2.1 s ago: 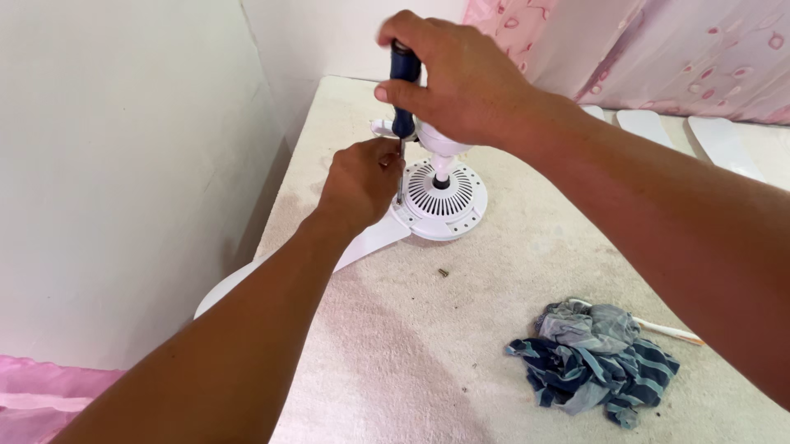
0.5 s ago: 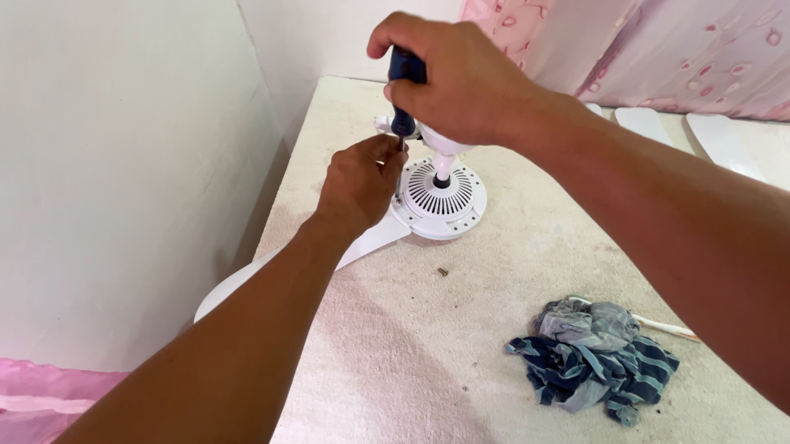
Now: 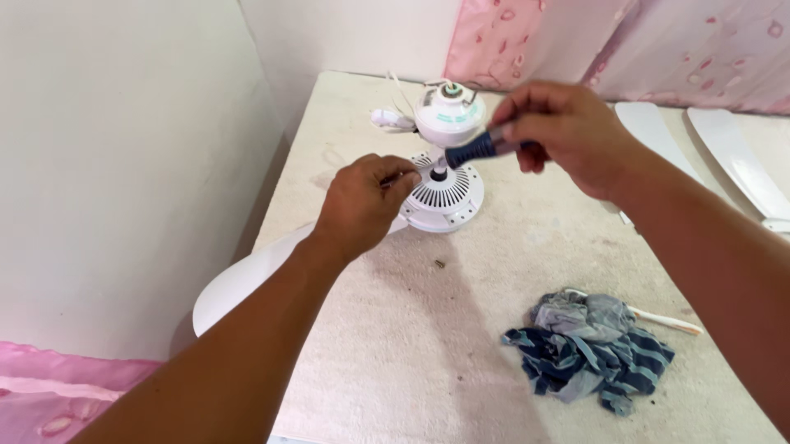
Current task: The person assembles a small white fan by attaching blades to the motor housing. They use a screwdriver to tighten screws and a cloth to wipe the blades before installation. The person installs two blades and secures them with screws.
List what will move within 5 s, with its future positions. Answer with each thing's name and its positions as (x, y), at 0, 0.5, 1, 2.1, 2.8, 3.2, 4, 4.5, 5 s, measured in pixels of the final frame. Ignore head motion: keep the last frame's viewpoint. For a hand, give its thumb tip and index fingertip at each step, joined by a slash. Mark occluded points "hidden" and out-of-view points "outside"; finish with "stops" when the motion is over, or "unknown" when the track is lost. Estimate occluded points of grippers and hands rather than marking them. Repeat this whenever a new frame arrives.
blue-handled screwdriver: (459, 155) (471, 259) (473, 273) (442, 264) (440, 259) (438, 259) (439, 259) (441, 260) (454, 232)
small metal screw: (439, 263) (439, 263) hidden (390, 226) hidden hidden hidden (406, 218) (406, 218)
left hand: (413, 180)/(412, 173) (434, 271)/(431, 263) (434, 274)/(433, 272) (405, 222)/(401, 218) (401, 213)/(397, 211) (403, 219)/(400, 213) (405, 220)/(397, 219) (416, 260)/(408, 244) (416, 255)/(417, 244)
right hand: (508, 132)/(500, 123) (503, 267)/(491, 247) (502, 280)/(494, 263) (454, 273)/(448, 259) (450, 271)/(444, 254) (448, 270)/(444, 253) (448, 271)/(445, 253) (453, 269)/(447, 254) (468, 221)/(465, 212)

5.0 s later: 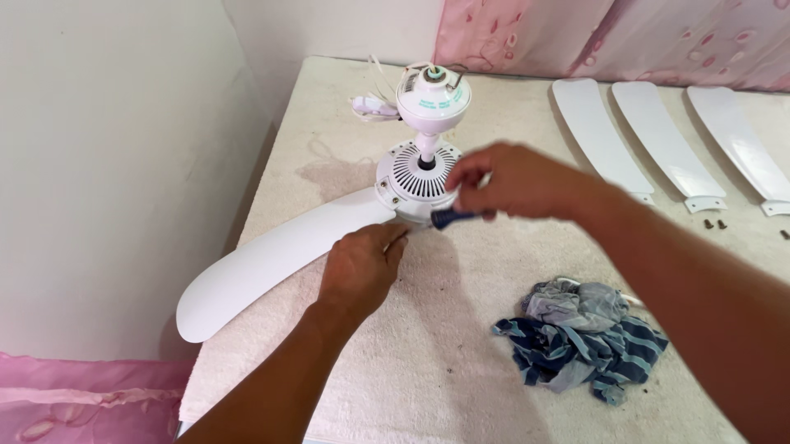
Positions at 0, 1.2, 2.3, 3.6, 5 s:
blue-handled screwdriver: (442, 218) (398, 111) (396, 115) (400, 114) (397, 104)
left hand: (404, 243)/(404, 231) (406, 120)/(396, 106) (403, 126)/(396, 115) (382, 231)/(389, 202) (406, 113)/(396, 94)
right hand: (456, 207)/(454, 197) (392, 72)/(377, 15) (387, 80)/(371, 23) (404, 66)/(383, 29) (386, 90)/(371, 42)

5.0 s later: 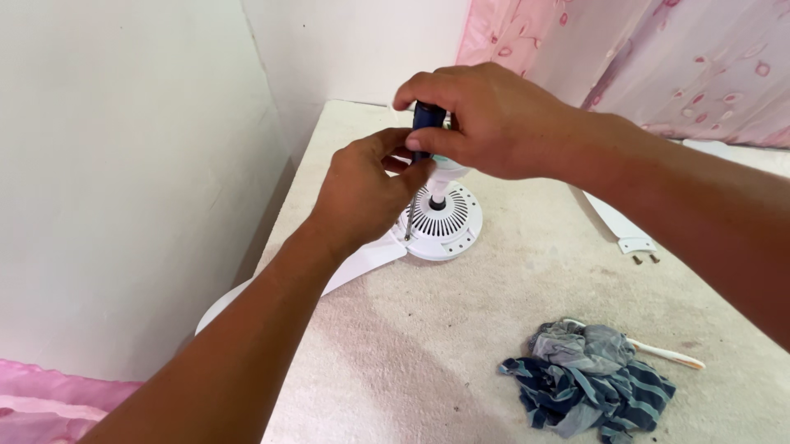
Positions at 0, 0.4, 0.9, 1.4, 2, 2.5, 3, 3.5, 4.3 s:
left hand: (428, 163)/(419, 146) (429, 173)/(419, 158) (427, 176)/(416, 164) (426, 175)/(414, 165) (424, 178)/(413, 165) (423, 173)/(409, 168) (413, 169)/(409, 157) (407, 173)/(408, 156) (415, 172)/(411, 161)
right hand: (413, 144)/(402, 104) (415, 156)/(407, 127) (412, 154)/(406, 117) (406, 150)/(405, 112) (403, 147)/(417, 126) (396, 143)/(418, 123) (393, 130)/(412, 110) (405, 135)/(384, 106) (408, 147)/(388, 112)

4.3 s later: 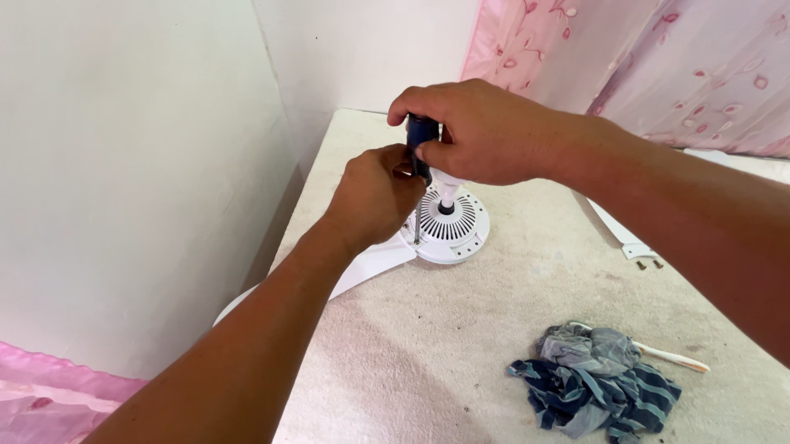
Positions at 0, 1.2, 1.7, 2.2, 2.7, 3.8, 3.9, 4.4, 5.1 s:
left hand: (422, 180)/(418, 169) (430, 184)/(418, 179) (423, 184)/(416, 170) (430, 210)/(403, 182) (422, 277)/(392, 224) (414, 248)/(403, 217) (410, 242)/(406, 218) (407, 240)/(406, 219) (415, 255)/(394, 219)
right hand: (416, 156)/(396, 123) (401, 152)/(388, 117) (420, 152)/(397, 115) (412, 158)/(393, 124) (421, 158)/(405, 128) (419, 136)/(427, 106) (415, 141)/(421, 113) (414, 138)/(420, 112) (413, 148)/(400, 113)

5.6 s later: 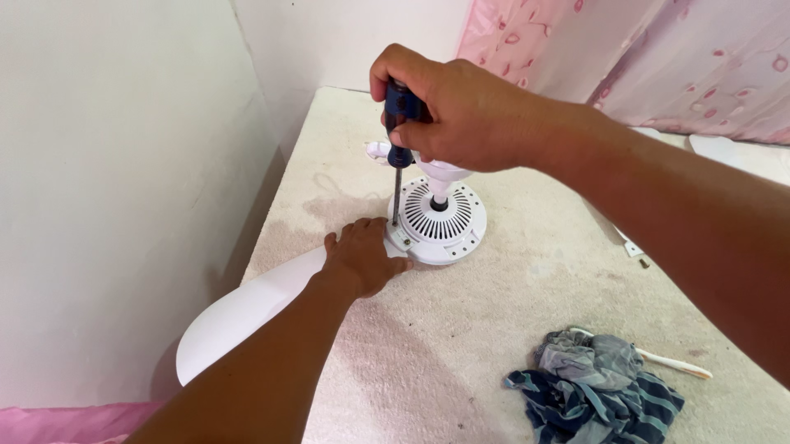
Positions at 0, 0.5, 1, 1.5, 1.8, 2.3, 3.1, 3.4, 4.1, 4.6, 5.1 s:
blue-handled screwdriver: (400, 154) (396, 138) (390, 156) (388, 164) (406, 164) (543, 218) (536, 300) (546, 286) stops
grey and blue striped cloth: (595, 364) (595, 364) (595, 364) (595, 364) (595, 364) (595, 364) (595, 364) (604, 379) (497, 305) (423, 296) (414, 294)
left hand: (411, 265)/(381, 223) (411, 267)/(382, 224) (401, 194)/(397, 204) (398, 193)/(397, 206) (406, 192)/(404, 200) (451, 239)/(447, 237) (480, 303)/(474, 291) (564, 361)/(569, 339) (460, 233)/(478, 247) (381, 231)/(389, 239) (399, 232)/(388, 222)
right hand: (396, 139)/(385, 98) (390, 130)/(402, 91) (385, 131)/(366, 93) (377, 127)/(381, 98) (396, 136)/(392, 109) (554, 169)/(546, 166) (551, 294)/(544, 277) (557, 283)/(554, 273) (502, 269)/(493, 275) (451, 276)/(448, 278) (436, 274)/(420, 244)

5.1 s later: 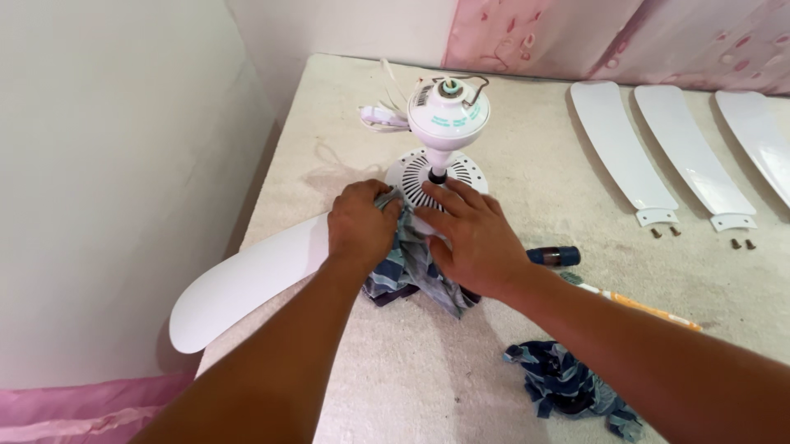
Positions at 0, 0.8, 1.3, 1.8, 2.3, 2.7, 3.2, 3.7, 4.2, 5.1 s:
left hand: (396, 200)/(386, 189) (398, 190)/(385, 185) (396, 203)/(385, 198) (390, 197)/(382, 189) (395, 246)/(397, 217) (406, 225)/(402, 206) (404, 233)/(406, 216) (406, 235)/(407, 213) (387, 220)/(379, 213) (394, 226)/(389, 210)

